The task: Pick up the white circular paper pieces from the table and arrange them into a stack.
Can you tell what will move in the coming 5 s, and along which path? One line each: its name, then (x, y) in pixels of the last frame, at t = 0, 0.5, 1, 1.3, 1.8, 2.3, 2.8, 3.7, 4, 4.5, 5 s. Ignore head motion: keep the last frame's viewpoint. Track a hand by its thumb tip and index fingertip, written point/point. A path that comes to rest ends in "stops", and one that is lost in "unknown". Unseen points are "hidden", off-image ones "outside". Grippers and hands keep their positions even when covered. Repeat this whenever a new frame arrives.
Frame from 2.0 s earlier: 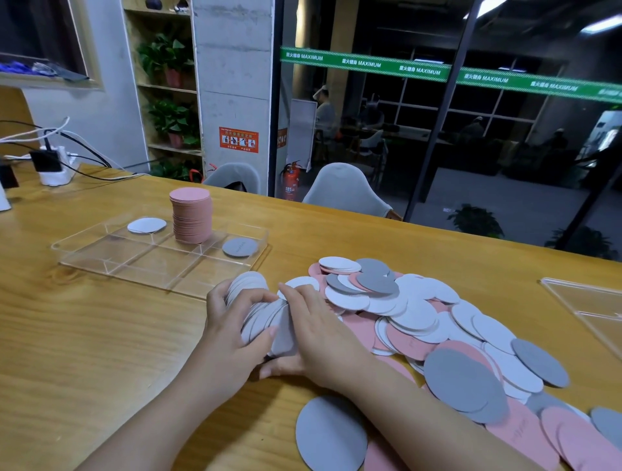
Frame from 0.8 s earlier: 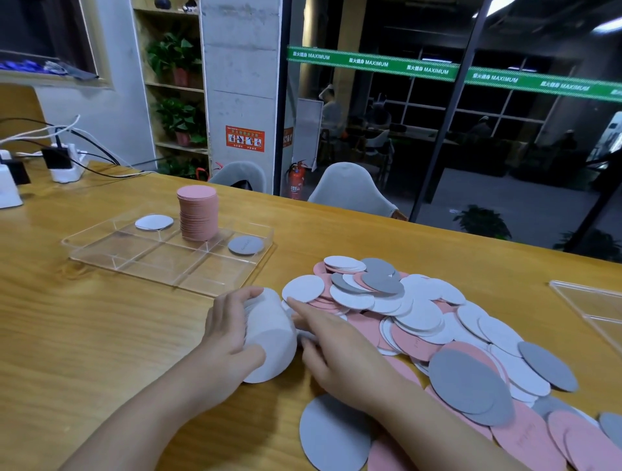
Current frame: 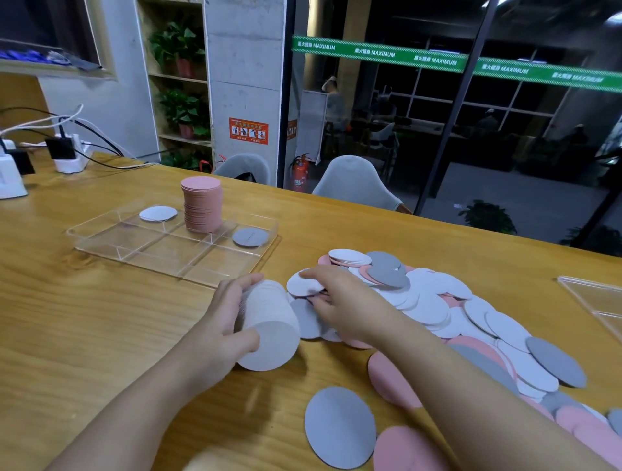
stack of white paper circles: (267, 325) (269, 323) (273, 322) (269, 322) (284, 327) (288, 328) (284, 327) (311, 342) (306, 335) stops
white paper circle: (304, 284) (296, 278) (339, 301) (309, 334) (298, 347) hidden hidden hidden hidden hidden hidden
white paper circle: (358, 290) (358, 290) (358, 290) (358, 290) (358, 290) (354, 289) (335, 335) hidden hidden hidden hidden
white paper circle: hidden hidden hidden hidden hidden hidden hidden (382, 297) (381, 275) (319, 357) hidden
left hand: (261, 339)/(267, 273) (258, 334)/(271, 270) (268, 338)/(270, 268) (278, 346)/(269, 272) (299, 362)/(281, 279) (293, 356)/(284, 279) (298, 356)/(281, 276) (317, 371)/(308, 290) (314, 362)/(297, 282) (316, 366)/(294, 280) (315, 360)/(294, 281)
right hand: (313, 292)/(298, 269) (296, 275)/(311, 277) (362, 287)/(354, 297) (324, 326)/(330, 326) (319, 326)/(325, 331) (362, 297)/(364, 291) (359, 324)/(354, 327) (372, 298)/(388, 290) (402, 285)/(399, 282) (343, 343)/(344, 346) (390, 301)/(399, 294)

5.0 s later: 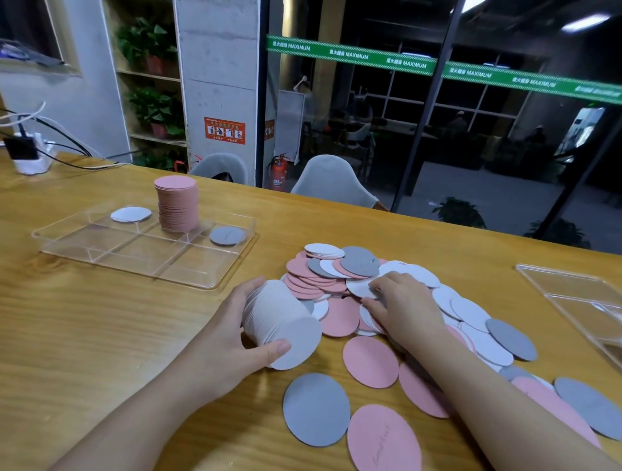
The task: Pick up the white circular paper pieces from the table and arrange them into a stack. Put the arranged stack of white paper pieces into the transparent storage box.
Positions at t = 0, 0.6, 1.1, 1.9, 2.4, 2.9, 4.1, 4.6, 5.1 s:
stack of white paper circles: (282, 323) (277, 320) (283, 327) (279, 323) (270, 325) (263, 334) (116, 238) (74, 231) (75, 212)
white paper circle: (363, 286) (312, 348) hidden hidden hidden hidden hidden hidden hidden
white paper circle: hidden (370, 282) (367, 285) (325, 338) hidden hidden hidden hidden hidden
transparent storage box: (148, 242) (148, 242) (148, 242) (148, 242) (148, 242) (148, 242) (148, 242) (145, 239) (166, 259)
left hand: (291, 348)/(270, 275) (292, 354)/(269, 273) (291, 350)/(270, 274) (296, 354)/(273, 274) (272, 355)/(251, 272) (266, 355)/(254, 275) (96, 236)/(110, 211) (54, 221)/(57, 201) (56, 197)/(46, 182)
right hand: (364, 292)/(372, 286) (342, 338)/(339, 340) (365, 290)/(372, 281) (347, 318)/(340, 318) (292, 294)/(290, 279) (274, 296)/(272, 276) (130, 246)/(143, 210) (103, 233)/(102, 245) (171, 281)/(154, 276)

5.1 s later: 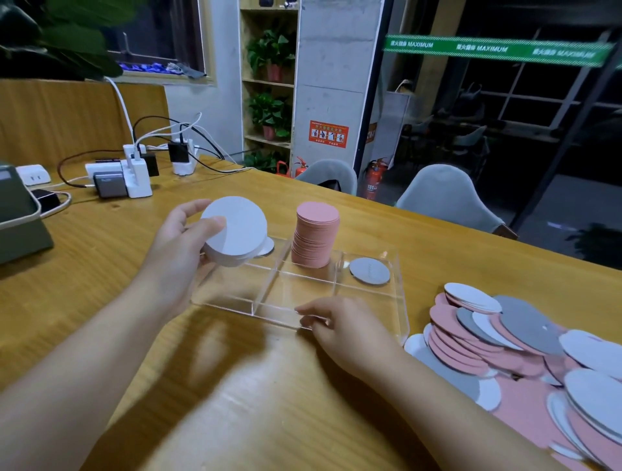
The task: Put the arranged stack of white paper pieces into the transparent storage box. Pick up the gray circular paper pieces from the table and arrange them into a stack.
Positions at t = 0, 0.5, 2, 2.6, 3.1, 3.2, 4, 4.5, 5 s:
stack of white paper circles: (234, 231) (239, 244) (253, 254) (253, 251) (251, 250) (251, 250) (284, 240) stops
transparent storage box: (303, 286) (308, 311) (308, 311) (308, 311) (308, 311) (308, 311) (303, 313) (303, 295) (315, 295)
left hand: (222, 215)/(215, 199) (229, 225)/(228, 215) (246, 233)/(240, 243) (260, 258)/(259, 219) (253, 265)/(255, 217) (254, 268)/(251, 210) (380, 368)/(388, 346) (369, 337)/(373, 341) outside/(511, 470)
right hand: (310, 315)/(292, 305) (303, 306)/(293, 279) (269, 265)/(266, 259) (260, 272)/(249, 266) (272, 276)/(251, 268) (272, 282)/(254, 253) (529, 383)/(496, 331) outside/(599, 434) outside

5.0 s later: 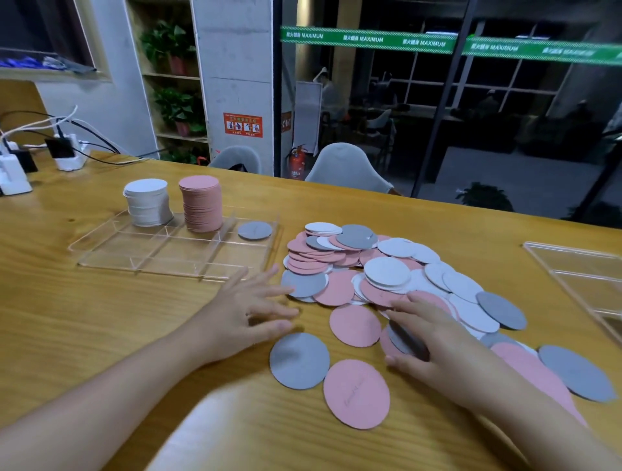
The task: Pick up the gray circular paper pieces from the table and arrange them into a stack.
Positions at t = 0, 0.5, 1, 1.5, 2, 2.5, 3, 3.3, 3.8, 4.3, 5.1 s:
gray paper circle stack: (299, 360) (297, 359) (325, 314) (364, 307) (366, 308) (363, 310) (382, 325) (383, 327) (383, 328) (386, 321) (390, 327)
gray paper circle: (406, 337) (406, 337) (418, 331) (427, 327) (434, 331) (440, 337) (392, 324) (391, 327) (391, 327) hidden hidden
gray paper circle: (501, 310) (501, 310) (501, 310) (501, 310) (501, 310) (501, 310) (501, 310) (502, 312) (509, 303) (416, 314) (388, 331)
left hand: (293, 326)/(304, 311) (302, 387)/(303, 334) (332, 307)/(310, 296) (360, 290)/(381, 274) (368, 305)/(387, 265) (375, 300)/(386, 278) (377, 322)/(402, 285) (380, 323)/(401, 283) (381, 321)/(403, 284) (373, 306)/(400, 277) (393, 323)/(408, 288)
right hand: (378, 351)/(372, 297) (381, 364)/(380, 304) (405, 339)/(423, 283) (421, 328)/(431, 307) (421, 318)/(416, 298) (437, 320)/(448, 311) (456, 311)/(450, 307) (500, 314)/(511, 297) (526, 302)/(528, 319) (435, 318)/(432, 308) (414, 324)/(427, 326)

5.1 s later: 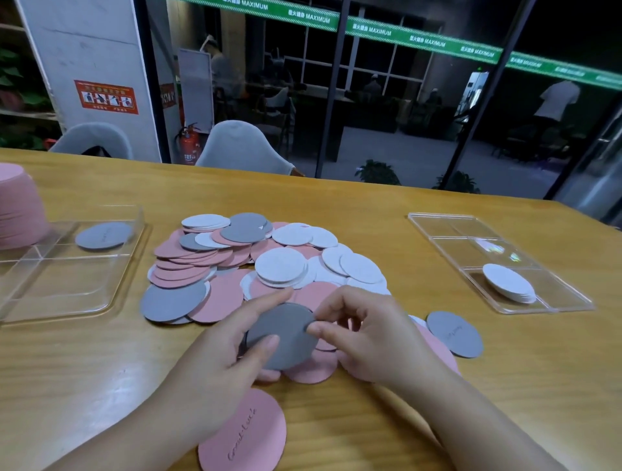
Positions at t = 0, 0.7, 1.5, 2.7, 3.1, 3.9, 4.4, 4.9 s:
gray paper circle stack: (281, 336) (288, 343) (296, 350) (280, 331) (287, 332) (156, 254) (118, 250) (108, 252)
gray paper circle: (454, 334) (469, 344) (312, 355) (295, 333) hidden hidden hidden hidden
gray paper circle: (391, 321) (391, 321) hidden (391, 277) (299, 331) hidden hidden hidden
gray paper circle: (172, 301) (172, 301) (172, 301) (172, 301) (172, 301) (172, 301) (157, 293) (155, 253)
left hand: (282, 332)/(293, 290) (279, 340)/(302, 303) (286, 345)/(303, 309) (266, 322)/(283, 289) (294, 330)/(298, 295) (148, 248)/(162, 203) (107, 254)/(124, 209) (139, 251)/(133, 208)
right hand: (307, 326)/(318, 329) (452, 330)/(450, 320) (342, 322)/(342, 324) (414, 267)/(419, 274) (324, 313)/(332, 320) (225, 282)/(218, 264) (147, 303)/(177, 285) (192, 249)/(187, 257)

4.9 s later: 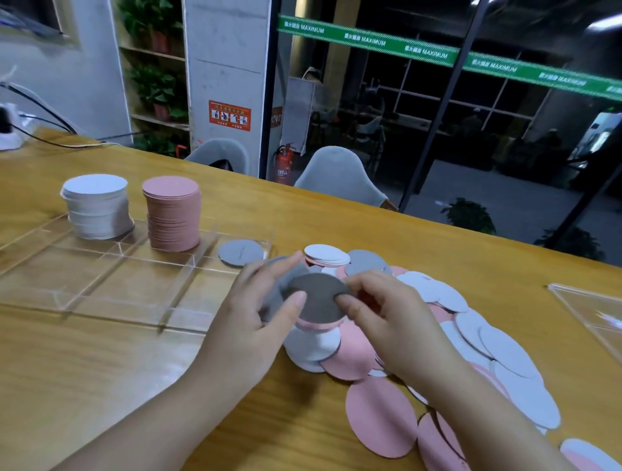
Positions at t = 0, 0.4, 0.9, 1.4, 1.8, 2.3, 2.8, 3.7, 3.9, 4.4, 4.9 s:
gray paper circle stack: (279, 288) (294, 307) (291, 318) (294, 309) (280, 295) (279, 287) (275, 287) (293, 305) stops
gray paper circle: (317, 297) (297, 308) hidden hidden hidden hidden hidden hidden hidden hidden hidden
gray paper circle: (367, 264) (367, 264) (359, 273) (364, 265) (305, 274) (282, 287) hidden hidden hidden hidden hidden
gray paper circle: (319, 276) (319, 276) (319, 276) (319, 276) (318, 275) (317, 273) (321, 267) (295, 305) hidden hidden hidden
gray paper circle: hidden hidden (365, 255) (365, 255) (365, 255) (365, 255) (365, 255) (365, 255) (363, 255) (369, 246) (335, 299)
left hand: (306, 294)/(306, 248) (298, 298)/(311, 259) (290, 306)/(308, 279) (289, 299)/(310, 266) (280, 275)/(283, 244) (270, 281)/(278, 241) (264, 279)/(278, 242) (290, 299)/(305, 260) (294, 305)/(312, 268) (291, 308)/(309, 279) (311, 304)/(308, 272)
right hand: (340, 294)/(337, 303) (365, 295)/(356, 282) (360, 274)/(365, 282) (388, 260)/(379, 263) (331, 246)/(320, 261) (316, 280)/(330, 287) (335, 252)/(335, 264) (378, 247)/(378, 243) (361, 251)/(381, 253) (382, 236)/(382, 232) (352, 281)/(355, 287)

